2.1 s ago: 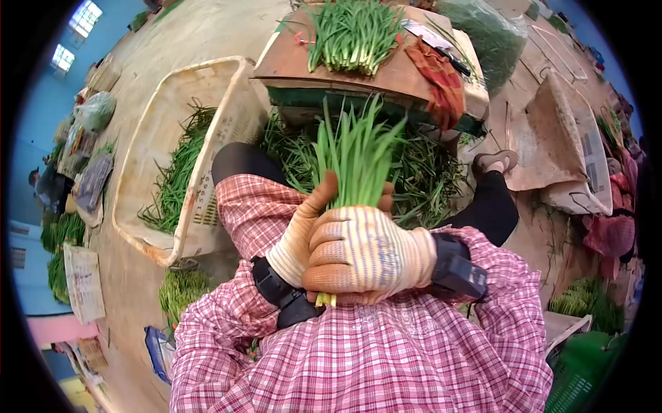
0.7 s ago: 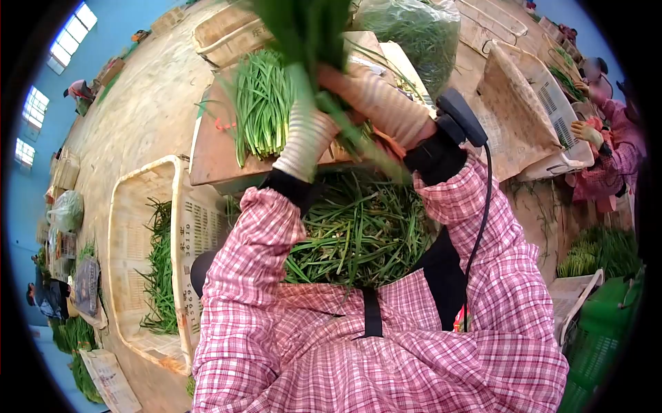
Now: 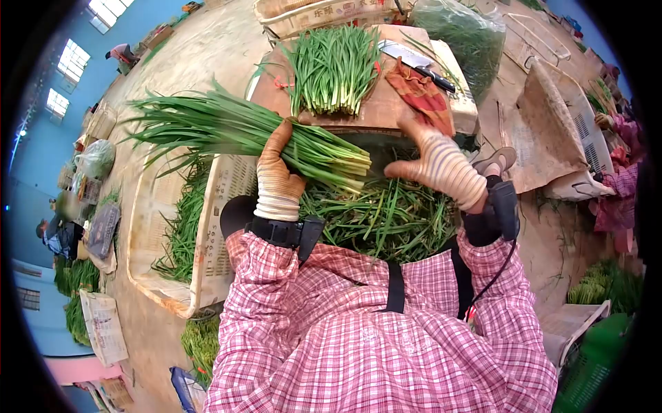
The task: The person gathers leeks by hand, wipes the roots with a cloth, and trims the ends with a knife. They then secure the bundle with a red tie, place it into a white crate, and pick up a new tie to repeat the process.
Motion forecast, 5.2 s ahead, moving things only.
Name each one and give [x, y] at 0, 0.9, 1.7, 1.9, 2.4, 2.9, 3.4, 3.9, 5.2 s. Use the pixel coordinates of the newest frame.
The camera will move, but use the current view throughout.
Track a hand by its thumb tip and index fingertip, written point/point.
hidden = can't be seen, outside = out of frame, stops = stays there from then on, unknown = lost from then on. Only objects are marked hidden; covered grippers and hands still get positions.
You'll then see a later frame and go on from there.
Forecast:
handful of green leeks: [253, 129] [286, 122] [305, 136] [299, 133] [296, 132] [293, 133] [290, 115] [297, 121] [364, 60]
left hand: [286, 122]/[293, 118] [295, 164]/[329, 155] [314, 151]/[346, 150] [314, 150]/[347, 149] [334, 160]/[344, 147] [333, 156]/[337, 147] [339, 151]/[329, 142] [318, 161]/[351, 139] [406, 104]/[392, 86]
right hand: [387, 174]/[398, 126] [326, 173]/[323, 183] [335, 187]/[333, 196] [349, 174]/[358, 169] [349, 161]/[351, 156] [397, 168]/[394, 158] [333, 186]/[337, 161] [351, 186]/[340, 189] [411, 118]/[424, 81]

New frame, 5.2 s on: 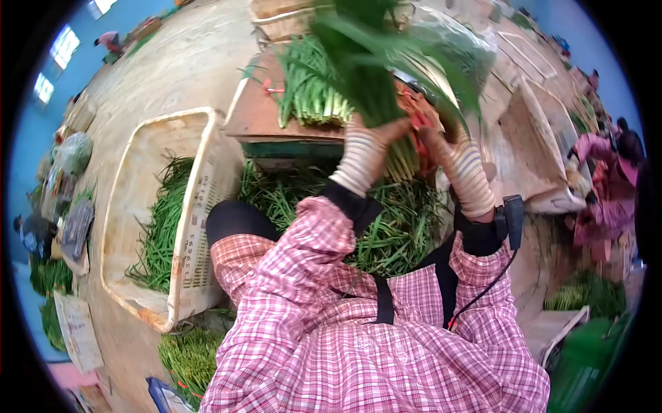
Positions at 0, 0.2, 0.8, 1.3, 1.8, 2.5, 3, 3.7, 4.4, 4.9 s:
handful of green leeks: [370, 72] [310, 79] [275, 28] [308, 44] hidden hidden hidden hidden hidden hidden
large bundle of green leeks: [310, 83] [310, 83] [310, 83] [310, 83] [310, 83] [310, 83] [310, 83] [310, 83] [297, 31] [293, 29]
red tie: [269, 88] [269, 88] [269, 88] [269, 88] [269, 88] [274, 73] [271, 80] [277, 68] [297, 53] [319, 57]
left hand: [408, 122]/[395, 102] [370, 108]/[368, 104] [306, 39]/[287, 38] [332, 71]/[330, 53] [336, 86]/[347, 67] [281, 82]/[277, 81] [264, 95]/[262, 87] [276, 82]/[276, 82] [305, 73]/[307, 78] [340, 79]/[341, 85]
right hand: [417, 138]/[428, 100] [384, 168]/[399, 114] [289, 104]/[293, 108] [306, 88]/[301, 88] [296, 115]/[290, 117] [305, 142]/[302, 143] [358, 110]/[356, 114] [374, 79]/[380, 83] [356, 65]/[357, 68] [349, 52]/[353, 55]

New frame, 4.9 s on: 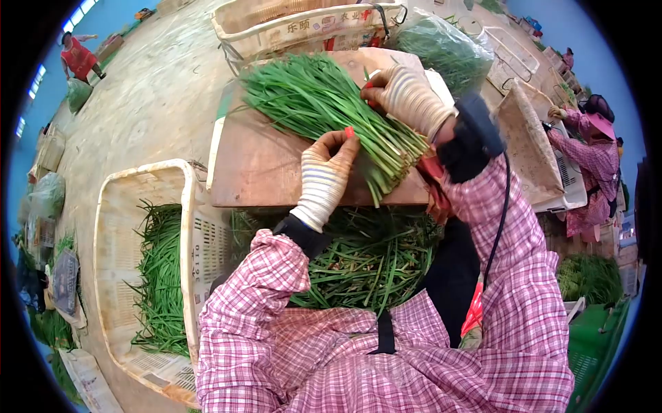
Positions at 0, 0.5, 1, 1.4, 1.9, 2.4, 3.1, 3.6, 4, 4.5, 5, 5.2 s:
large bundle of green leeks: [331, 116] [278, 154] [277, 148] [273, 152] [270, 141] [281, 140] [288, 140] [281, 146] [281, 142] [270, 143] [272, 146] [272, 149]
red tie: [350, 133] [342, 141] [345, 124] [339, 134] [337, 127] [351, 125] [343, 118] [343, 124] [343, 123] [332, 124] [333, 134] [330, 135]
left hand: [356, 136]/[355, 140] [350, 142]/[350, 146] [346, 128]/[344, 128] [334, 117]/[332, 117] [337, 117]/[339, 116] [349, 132]/[345, 116] [345, 123]/[337, 111] [348, 125]/[344, 119] [341, 128]/[336, 121] [339, 130]/[333, 128] [335, 139]/[329, 140] [333, 139]/[327, 141]
right hand: [362, 93]/[366, 93] [331, 117]/[325, 111] [350, 110]/[352, 107] [348, 135]/[351, 130] [346, 134]/[354, 132] [358, 111]/[364, 120] [392, 179]/[399, 166] [385, 180]/[386, 173] [377, 154]/[377, 143] [335, 123]/[334, 121] [333, 126]/[338, 121] [325, 128]/[340, 128]

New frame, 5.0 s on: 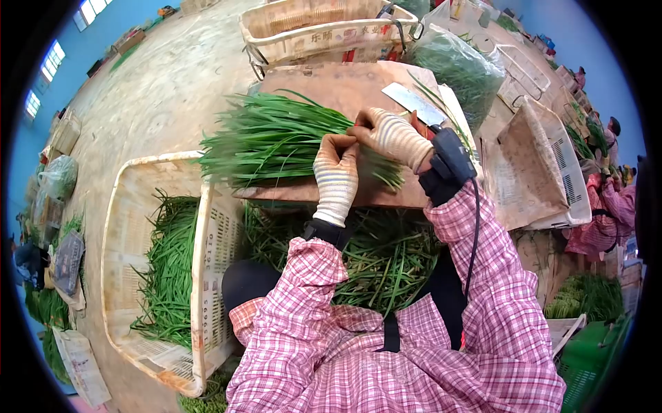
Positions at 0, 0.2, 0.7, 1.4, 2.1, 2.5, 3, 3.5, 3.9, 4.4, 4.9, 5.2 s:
left hand: [355, 141]/[349, 142] [353, 141]/[347, 142] [353, 145]/[348, 146] [359, 140]/[357, 137] [356, 155]/[351, 156] [351, 153]/[348, 156] [350, 151]/[346, 153] [335, 149]/[334, 155] [340, 146]/[337, 151] [344, 140]/[341, 145] [343, 151]/[340, 154] [341, 148]/[340, 151]
right hand: [354, 129]/[358, 126] [347, 131]/[359, 132] [350, 135]/[358, 135] [354, 128]/[354, 127] [367, 112]/[372, 110] [349, 141]/[360, 138] [349, 137]/[361, 141] [380, 115]/[382, 114] [355, 132]/[360, 124] [347, 129]/[350, 129] [336, 139]/[353, 137] [344, 139]/[354, 143]

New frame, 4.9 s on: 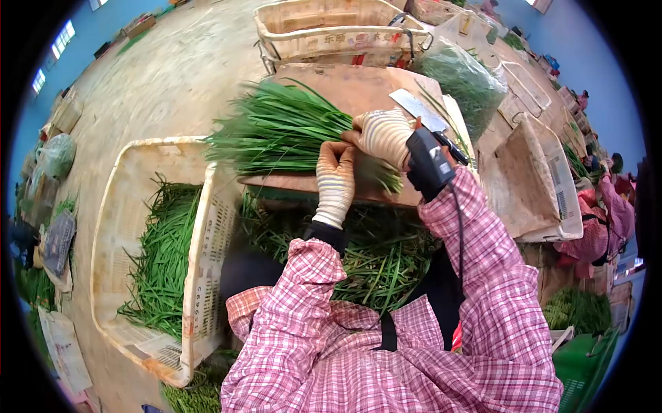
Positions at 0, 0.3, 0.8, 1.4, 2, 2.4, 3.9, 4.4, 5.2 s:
large bundle of green leeks: [302, 132] [299, 133] [297, 131] [302, 122] [298, 126] [304, 133] [312, 135] [328, 129] [324, 130]
red tie: hidden hidden [361, 135] [356, 153] [357, 149] [361, 143] [362, 141] hidden hidden
cleaver with black handle: [422, 114] [422, 114] [422, 114] [422, 114] [422, 114] [422, 114] [422, 114] [427, 116] [451, 125]
red and orange cloth: [441, 152] [441, 152] [441, 152] [441, 152] [441, 152] hidden [438, 183] [457, 163] [457, 163]
left hand: [351, 146]/[348, 149] [350, 143]/[348, 147] [355, 128]/[352, 129] [353, 147]/[369, 119] [360, 135]/[358, 116] [357, 151]/[363, 131] [361, 138]/[365, 133] [375, 177]/[399, 120] [379, 169]/[380, 122]
right hand: [347, 134]/[362, 134] [353, 135]/[362, 140] [365, 148]/[366, 146] [358, 137]/[365, 141] [371, 147]/[376, 138] [375, 124]/[370, 119] [414, 127]/[414, 126] [455, 163]/[455, 159] [468, 152]/[465, 154]

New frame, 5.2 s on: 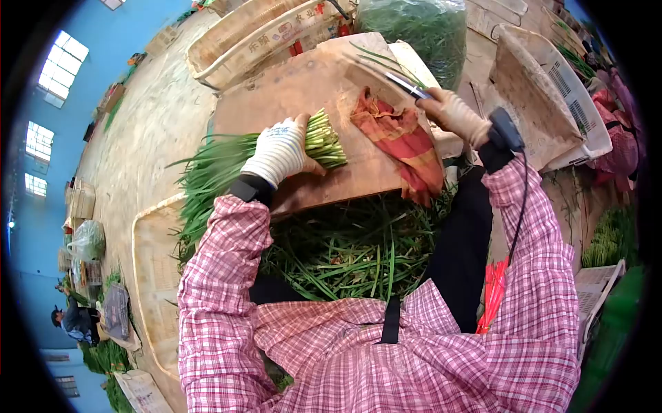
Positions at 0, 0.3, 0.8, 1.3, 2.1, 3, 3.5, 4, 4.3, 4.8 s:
large bundle of green leeks: [246, 160] [244, 160] [242, 169] [242, 171] [249, 170] [248, 168] [253, 167] [251, 164] [249, 167] [243, 184]
cleaver with black handle: [393, 78] [402, 68] [363, 90] [311, 143] [304, 143] [306, 116] [360, 142] [333, 118] [339, 82] [343, 95]
left hand: [318, 169]/[303, 119] [320, 170]/[304, 120] [325, 170]/[305, 132] [323, 167]/[304, 140] [321, 163]/[309, 143] [326, 165]/[306, 139] [322, 172]/[305, 128] [317, 175]/[300, 123] [315, 174]/[293, 117] [300, 187]/[294, 143]
right hand: [421, 103]/[423, 105] [426, 138]/[433, 108] [398, 147]/[404, 120] [357, 186]/[364, 169] [341, 170]/[355, 157] [332, 152]/[337, 151] [364, 179]/[372, 182] [346, 147]/[351, 150] [361, 99]/[367, 88] [400, 135]/[398, 126]

